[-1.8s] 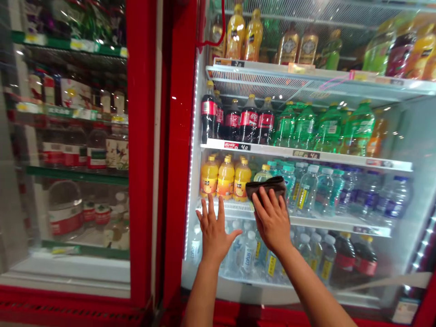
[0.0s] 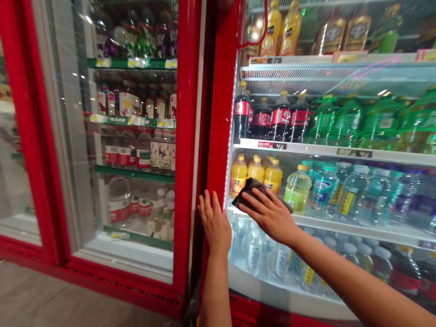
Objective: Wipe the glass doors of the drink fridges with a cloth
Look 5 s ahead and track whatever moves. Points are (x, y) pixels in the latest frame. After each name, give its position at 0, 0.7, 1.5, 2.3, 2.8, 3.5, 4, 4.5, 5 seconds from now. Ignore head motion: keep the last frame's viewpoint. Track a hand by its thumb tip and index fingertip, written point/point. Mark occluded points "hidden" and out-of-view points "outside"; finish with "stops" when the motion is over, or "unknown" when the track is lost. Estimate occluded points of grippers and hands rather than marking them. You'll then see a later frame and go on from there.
dark gray folded cloth: (258, 195) (249, 196) (231, 131) (229, 212) (230, 163) (244, 215) (245, 208) (262, 204) (283, 200)
left hand: (222, 208)/(214, 191) (218, 209)/(212, 191) (215, 211)/(212, 191) (202, 228)/(194, 210) (205, 219)/(197, 201) (212, 219)/(206, 199) (213, 217)/(206, 198) (230, 216)/(226, 196) (253, 216)/(255, 196)
right hand: (253, 216)/(240, 207) (243, 214)/(229, 208) (220, 147)/(208, 138) (219, 234)/(205, 226) (219, 183)/(206, 172) (235, 235)/(223, 228) (238, 227)/(225, 219) (256, 220)/(246, 213) (282, 224)/(272, 208)

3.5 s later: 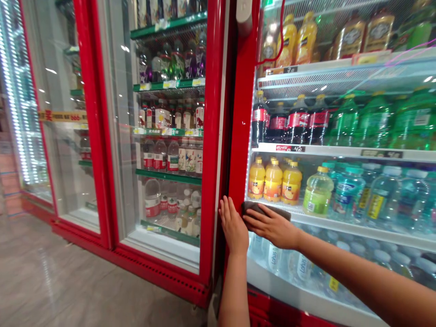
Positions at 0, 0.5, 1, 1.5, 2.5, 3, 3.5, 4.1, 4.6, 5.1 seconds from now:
dark gray folded cloth: (264, 213) (265, 206) (282, 202) (303, 199) (362, 210) (407, 207) outside outside outside outside
left hand: (235, 214)/(229, 197) (236, 213)/(230, 195) (251, 212)/(248, 194) (273, 213)/(274, 194) (318, 221)/(323, 201) (339, 233)/(344, 211) (362, 247)/(365, 220) (377, 264)/(389, 237) (428, 267)/outside outside
right hand: (256, 229)/(244, 223) (259, 223)/(246, 214) (276, 217)/(266, 210) (302, 222)/(291, 206) (364, 237)/(352, 217) (392, 233)/(391, 211) (421, 242)/(425, 220) outside outside outside

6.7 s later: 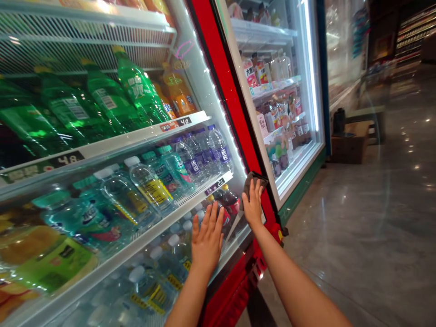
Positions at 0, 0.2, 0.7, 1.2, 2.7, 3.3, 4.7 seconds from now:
dark gray folded cloth: (255, 186) (260, 205) (256, 203) (241, 207) (211, 255) (179, 275) outside
left hand: (222, 232)/(224, 210) (220, 236)/(224, 215) (206, 265)/(203, 245) (186, 296)/(173, 279) outside outside outside
right hand: (244, 196)/(252, 183) (250, 207)/(261, 195) (247, 214)/(253, 200) (235, 226)/(233, 211) (223, 270)/(201, 276) (191, 296)/(164, 302) outside

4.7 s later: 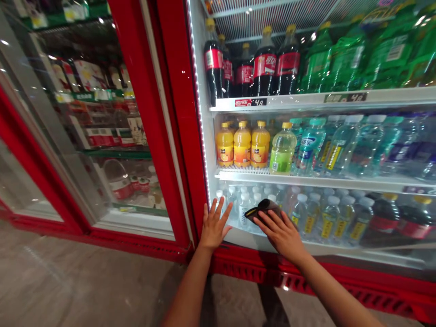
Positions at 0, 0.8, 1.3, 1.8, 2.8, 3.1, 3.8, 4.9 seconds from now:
dark gray folded cloth: (263, 213) (255, 201) (231, 190) (223, 198) (210, 208) (214, 206) (224, 226) (250, 211)
left hand: (231, 225)/(232, 204) (220, 226)/(214, 204) (209, 224)/(199, 203) (209, 225)/(198, 204) (200, 235)/(187, 215) (202, 236)/(190, 215) (207, 235)/(197, 214) unknown
right hand: (268, 230)/(256, 220) (254, 221)/(241, 209) (231, 208)/(218, 198) (223, 214)/(208, 207) (210, 225)/(192, 220) (213, 221)/(197, 215) (221, 237)/(207, 232) (253, 229)/(240, 219)

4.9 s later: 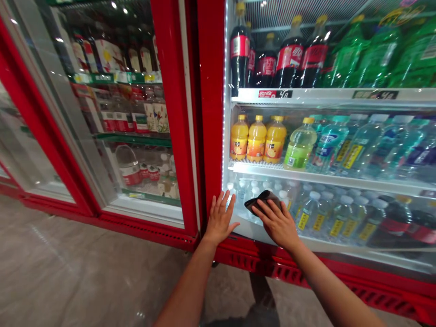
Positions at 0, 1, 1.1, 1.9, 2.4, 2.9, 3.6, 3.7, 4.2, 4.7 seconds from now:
dark gray folded cloth: (263, 203) (304, 211) (303, 223) (334, 207) (362, 217) (405, 233) outside outside outside outside
right hand: (264, 221)/(253, 210) (302, 228)/(293, 215) (304, 237)/(292, 225) (320, 224)/(320, 208) (350, 233)/(345, 215) (387, 248)/(396, 227) (405, 231)/(434, 219) (427, 231)/outside outside outside

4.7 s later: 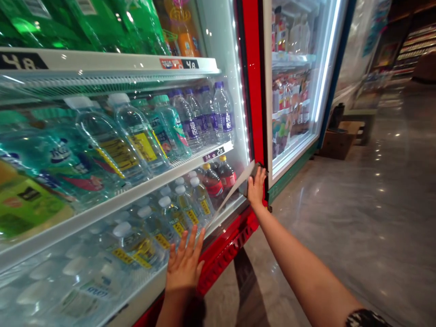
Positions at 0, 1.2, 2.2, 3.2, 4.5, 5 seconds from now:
dark gray folded cloth: (256, 177) (241, 201) (208, 250) (156, 315) outside hidden
left hand: (204, 257)/(203, 234) (189, 274)/(192, 251) outside/(142, 309) outside unknown
right hand: (251, 178)/(259, 167) (234, 213)/(241, 195) (211, 269)/(192, 281) outside outside unknown

